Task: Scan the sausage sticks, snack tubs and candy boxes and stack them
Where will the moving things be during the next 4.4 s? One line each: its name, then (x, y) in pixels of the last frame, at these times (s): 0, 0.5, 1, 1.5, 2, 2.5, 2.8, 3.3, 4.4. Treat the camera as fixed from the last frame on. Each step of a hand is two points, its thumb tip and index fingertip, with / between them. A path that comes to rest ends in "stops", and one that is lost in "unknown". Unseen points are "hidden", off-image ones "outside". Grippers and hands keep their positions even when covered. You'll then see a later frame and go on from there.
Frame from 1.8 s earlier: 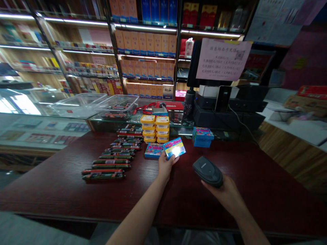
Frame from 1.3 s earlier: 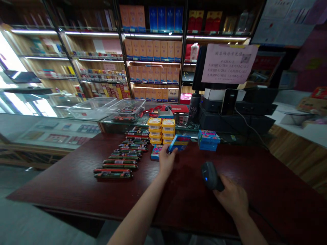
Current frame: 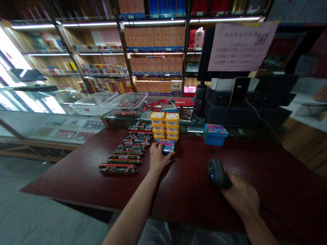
blue and pink candy box: (216, 129) (216, 129) (216, 129) (209, 128) (174, 142) (176, 145) (177, 145) (176, 140) (166, 144)
left hand: (172, 152)/(165, 146) (184, 155)/(188, 146) (220, 133)/(223, 131) (211, 132)/(212, 134) (180, 150)/(176, 145) (181, 153)/(175, 148) (182, 152)/(176, 147) (179, 146)/(175, 144) (168, 151)/(166, 146)
right hand: (223, 180)/(223, 174) (224, 181)/(221, 175) (223, 181)/(220, 173) (223, 181)/(220, 175) (223, 182)/(220, 176) (212, 185)/(211, 174) (213, 185)/(211, 178) (226, 177)/(225, 169) (226, 179)/(225, 171)

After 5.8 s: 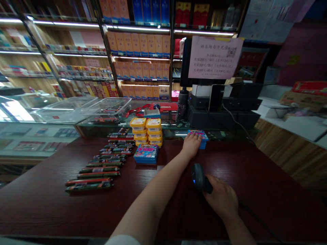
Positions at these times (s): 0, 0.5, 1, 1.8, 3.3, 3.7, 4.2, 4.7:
black handheld barcode scanner: (200, 178) (200, 177) (199, 177) (201, 188) (203, 178) stops
blue and pink candy box: (198, 135) (183, 137) (157, 157) (155, 158) (146, 151) stops
left hand: (199, 143)/(201, 137) (188, 142)/(189, 141) (160, 163)/(155, 159) (160, 164)/(154, 162) (145, 158)/(146, 153) (147, 159)/(150, 153) (191, 153)/(196, 146) (197, 143)/(198, 141)
right hand: (207, 186)/(204, 178) (208, 185)/(205, 177) (202, 186)/(202, 179) (195, 201)/(195, 190) (207, 186)/(207, 177) stops

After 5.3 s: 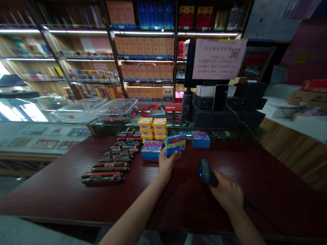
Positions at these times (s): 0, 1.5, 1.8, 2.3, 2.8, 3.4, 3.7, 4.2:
black handheld barcode scanner: (206, 173) (208, 166) (205, 170) stops
blue and pink candy box: (176, 144) (163, 141) (153, 144) stops
left hand: (178, 150)/(174, 147) (162, 149)/(159, 149) (149, 150)/(153, 146) (152, 154)/(152, 149) (156, 152)/(156, 149) (186, 155)/(189, 148) (198, 143)/(202, 137) (199, 143)/(199, 143)

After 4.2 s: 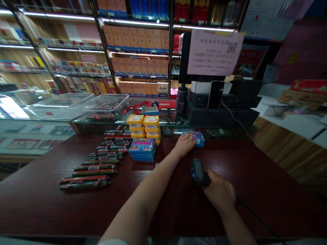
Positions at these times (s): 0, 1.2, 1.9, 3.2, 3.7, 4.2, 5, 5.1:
black handheld barcode scanner: (199, 173) (195, 184) (197, 185) (201, 175) stops
blue and pink candy box: (195, 137) (152, 156) (154, 156) (145, 146) (144, 145) stops
left hand: (193, 143)/(192, 143) (157, 164)/(151, 161) (158, 164)/(152, 160) (139, 153)/(144, 148) (141, 152)/(143, 146) (174, 161)/(182, 152) (191, 143)/(191, 142) (190, 144)/(190, 144)
right hand: (205, 180)/(204, 177) (192, 196)/(191, 184) (195, 198)/(194, 185) (208, 182)/(207, 176) stops

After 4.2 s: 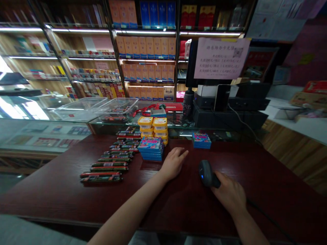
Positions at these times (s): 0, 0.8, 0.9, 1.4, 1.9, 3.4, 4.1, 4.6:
blue and pink candy box: (202, 137) (198, 138) (196, 139) (186, 156) (162, 155) (169, 154) (152, 144) (152, 143)
left hand: (182, 161)/(189, 152) (198, 144)/(198, 143) (197, 144)/(197, 145) (176, 158)/(179, 154) (167, 163)/(164, 159) (170, 162)/(168, 160) (150, 153)/(152, 148) (150, 148)/(149, 144)

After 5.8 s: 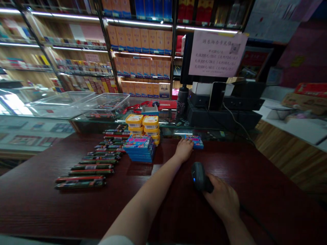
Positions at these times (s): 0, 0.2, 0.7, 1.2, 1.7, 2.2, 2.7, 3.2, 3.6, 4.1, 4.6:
black handheld barcode scanner: (200, 177) (200, 177) (200, 178) (200, 177) (204, 190) (203, 177) (200, 176) stops
blue and pink candy box: (194, 140) (192, 141) (178, 149) (155, 157) (156, 158) (157, 158) (148, 137) (139, 142) stops
left hand: (193, 150)/(195, 145) (190, 147)/(190, 147) (175, 156)/(174, 155) (161, 164)/(156, 161) (163, 164)/(158, 161) (163, 165)/(158, 161) (147, 150)/(147, 146) (134, 151)/(139, 145) (137, 149)/(138, 144) (144, 151)/(148, 144) (191, 153)/(196, 146)
right hand: (206, 185)/(204, 178) (206, 184)/(204, 178) (207, 186)/(205, 179) (200, 188)/(201, 179) (196, 204)/(197, 194) (205, 187)/(207, 180) (206, 184)/(206, 180) stops

